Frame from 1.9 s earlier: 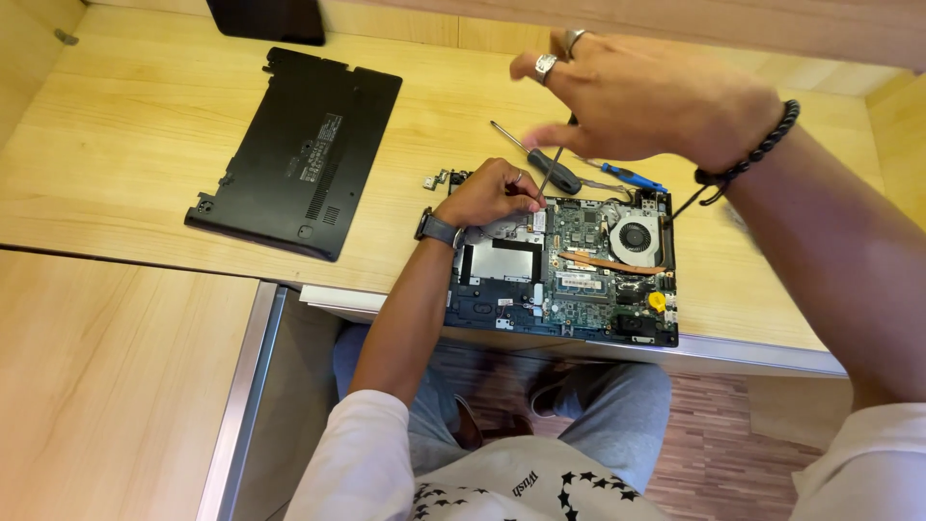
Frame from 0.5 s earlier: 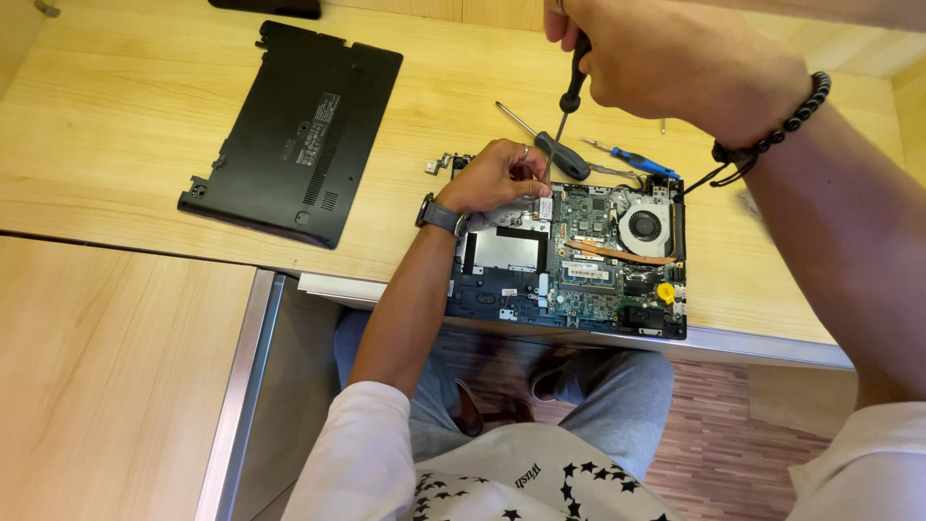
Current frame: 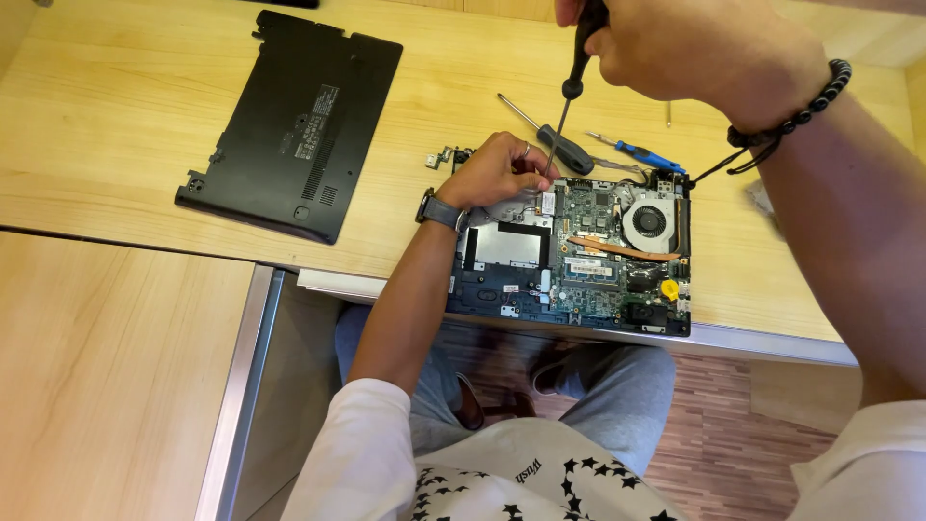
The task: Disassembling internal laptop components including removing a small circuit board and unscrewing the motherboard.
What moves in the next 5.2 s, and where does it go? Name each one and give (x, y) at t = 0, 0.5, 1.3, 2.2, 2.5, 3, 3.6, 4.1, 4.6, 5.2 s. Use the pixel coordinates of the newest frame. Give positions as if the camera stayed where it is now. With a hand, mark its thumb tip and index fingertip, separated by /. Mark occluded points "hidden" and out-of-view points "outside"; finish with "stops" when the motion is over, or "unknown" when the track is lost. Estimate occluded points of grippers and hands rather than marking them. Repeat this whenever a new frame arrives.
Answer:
long black-handled screwdriver: (573, 88) (583, 92) (588, 93) (656, 82) (724, 93) (773, 182) (670, 133) (644, 120) (768, 138) (657, 176)
left hand: (553, 186)/(557, 182) (556, 189)/(549, 187) (559, 191)/(544, 182) (552, 175)/(552, 178) (540, 168)/(538, 166) (509, 148)/(514, 142) (505, 147)/(504, 152) (523, 166)/(513, 166) (537, 221)/(540, 195) (528, 214)/(529, 187)
right hand: (606, 41)/(579, 38) (567, 49)/(617, 40) (561, 29)/(591, 25) (730, 7)/(753, 21) (852, 38)/(841, 56) (925, 151)/(884, 150) (777, 83)/(730, 77) (714, 59)/(675, 65) (784, 137)/(766, 121) (566, 215)/(564, 202)

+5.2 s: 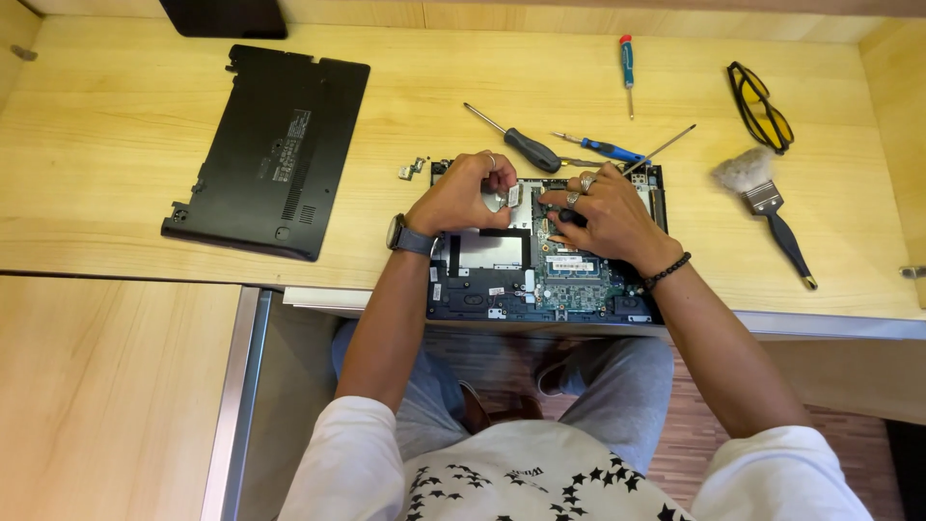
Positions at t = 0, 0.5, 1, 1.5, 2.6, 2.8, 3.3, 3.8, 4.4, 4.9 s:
long black-handled screwdriver: (631, 168) (605, 161) (597, 162) (579, 168) (528, 154) (526, 157) (522, 160) (513, 153) (499, 152) (514, 152)
left hand: (510, 217)/(509, 191) (499, 210)/(503, 191) (478, 224)/(480, 224) (457, 217)/(471, 213) (480, 231)/(489, 227) (479, 232)/(489, 227) (480, 230)/(488, 229) (480, 229)/(486, 228) (505, 208)/(516, 187) (516, 205)/(517, 205)
right hand: (548, 214)/(544, 202) (518, 209)/(526, 192) (517, 216)/(529, 204) (509, 217)/(521, 197) (584, 74)/(555, 107) (575, 78)/(550, 109) (559, 94)/(552, 97) (549, 98)/(536, 92) (532, 96)/(503, 93) (543, 86)/(518, 109)

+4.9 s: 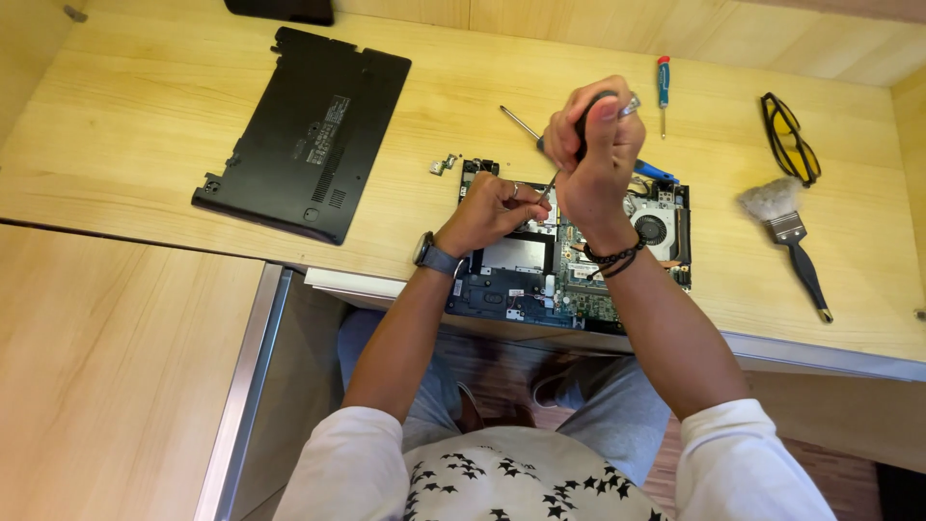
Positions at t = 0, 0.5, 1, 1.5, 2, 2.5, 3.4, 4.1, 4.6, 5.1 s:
long black-handled screwdriver: (566, 159) (558, 145) (558, 149) (572, 160) (559, 153) (554, 156) (553, 161) (557, 142) (560, 138) (569, 142)
left hand: (550, 212)/(550, 212) (549, 215)/(546, 212) (548, 216)/(544, 218) (551, 222)/(541, 219) (551, 219)/(532, 218) (551, 221)/(528, 220) (540, 145)/(532, 69) (587, 109)/(615, 101) (606, 116)/(616, 104) (614, 107)/(626, 109)
right hand: (605, 98)/(574, 118) (592, 78)/(569, 94) (611, 106)/(569, 108) (632, 89)/(574, 123) (619, 98)/(582, 105) (617, 109)/(558, 112) (593, 122)/(547, 145) (558, 185)/(574, 191) (539, 208)/(569, 225) (553, 212)/(575, 221)

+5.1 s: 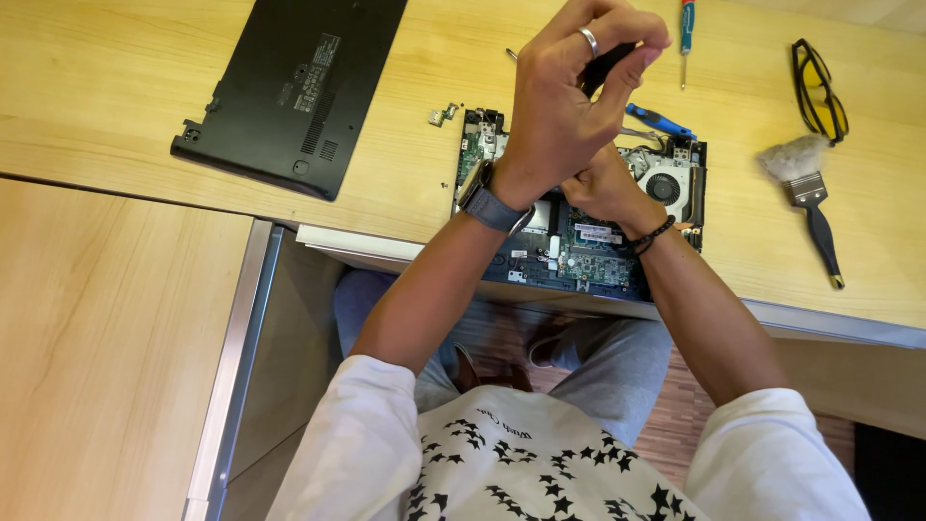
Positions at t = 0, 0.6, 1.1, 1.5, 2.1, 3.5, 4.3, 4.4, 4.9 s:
long black-handled screwdriver: (589, 90) (588, 96) (585, 103) (581, 107) (573, 99) (417, 117) (421, 152) (429, 169) (491, 151)
left hand: (651, 43)/(665, 45) (652, 53)/(661, 49) (649, 63)/(663, 17) (616, 66)/(657, 20) (604, 67)/(652, 17) (372, 75)/(345, 37) (418, 95)/(436, 71) (445, 112)/(478, 98) (509, 195)/(510, 174)
right hand: (563, 170)/(587, 181) (571, 162)/(593, 178) (569, 158)/(591, 176) (565, 168)/(572, 172) (544, 178)/(540, 167) (587, 86)/(579, 77) (557, 177)/(552, 156) (558, 177)/(559, 163) (559, 169)/(547, 143)

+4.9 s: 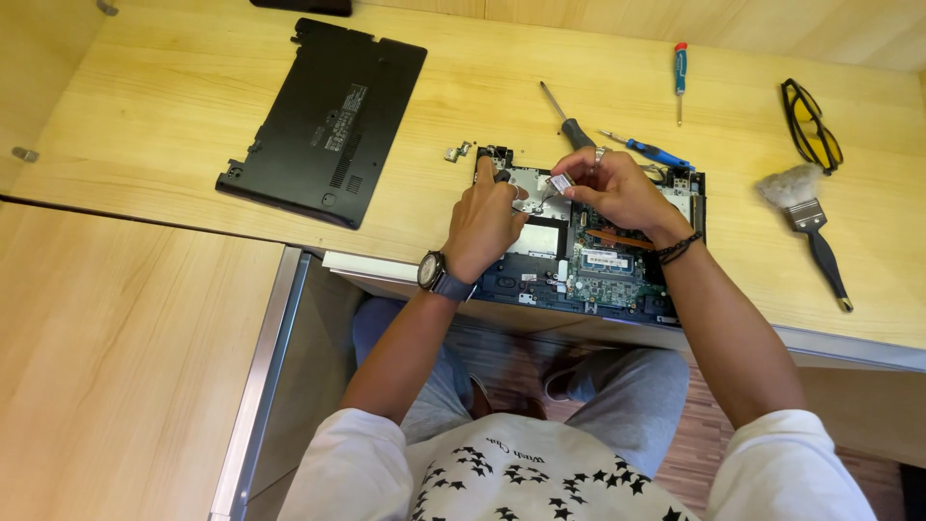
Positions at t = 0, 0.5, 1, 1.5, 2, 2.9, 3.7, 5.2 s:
long black-handled screwdriver: (499, 179) (479, 176) (451, 182) (447, 178) (425, 222) (410, 188) stops
laptop with exposed motherboard: (583, 240) (583, 240) (583, 240) (580, 238) (591, 226) (653, 204) (609, 223) (646, 229)
left hand: (516, 219)/(518, 200) (497, 207)/(502, 198) (491, 211)/(467, 192) (489, 209)/(469, 198) (439, 170)/(432, 143) (523, 173)/(523, 128) (540, 255)/(542, 221) (554, 349)/(558, 292)
right hand: (563, 195)/(551, 172) (560, 201)/(559, 185) (487, 148)/(492, 150) (497, 161)/(499, 150) (525, 121)/(518, 120) (658, 54)/(647, 52) (679, 109)/(640, 61) (560, 393)/(627, 294)

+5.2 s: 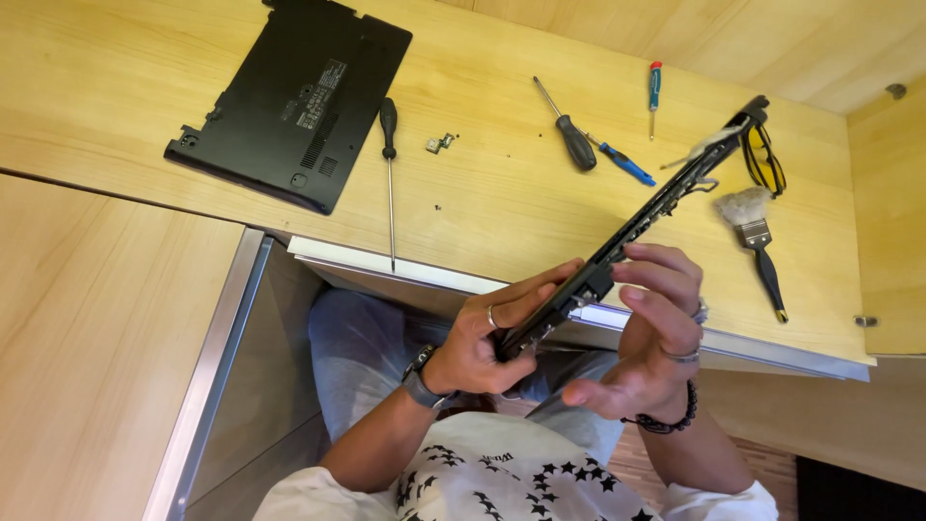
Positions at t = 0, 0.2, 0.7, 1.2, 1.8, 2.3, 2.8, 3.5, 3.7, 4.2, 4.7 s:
laptop with exposed motherboard: (637, 232) (619, 223) (655, 212) (675, 199) (648, 185) (665, 190) (673, 194) (677, 185) (673, 183) (692, 183) (676, 187)
left hand: (549, 344)/(562, 286) (562, 342)/(560, 277) (607, 379)/(633, 302) (633, 352)/(659, 328) (599, 321)/(624, 293) (634, 322)/(662, 285) (645, 324)/(700, 262) (691, 283)/(682, 168) (680, 265)/(666, 143) (659, 224)/(636, 92) (620, 211)/(601, 104)
right hand: (558, 388)/(631, 292) (545, 349)/(614, 251) (632, 352)/(675, 326) (629, 356)/(658, 345) (597, 351)/(644, 314) (604, 331)/(629, 309) (633, 332)/(663, 316) (689, 281)/(713, 270) (694, 275)/(702, 251) (726, 227)/(730, 198) (680, 236)/(705, 203)

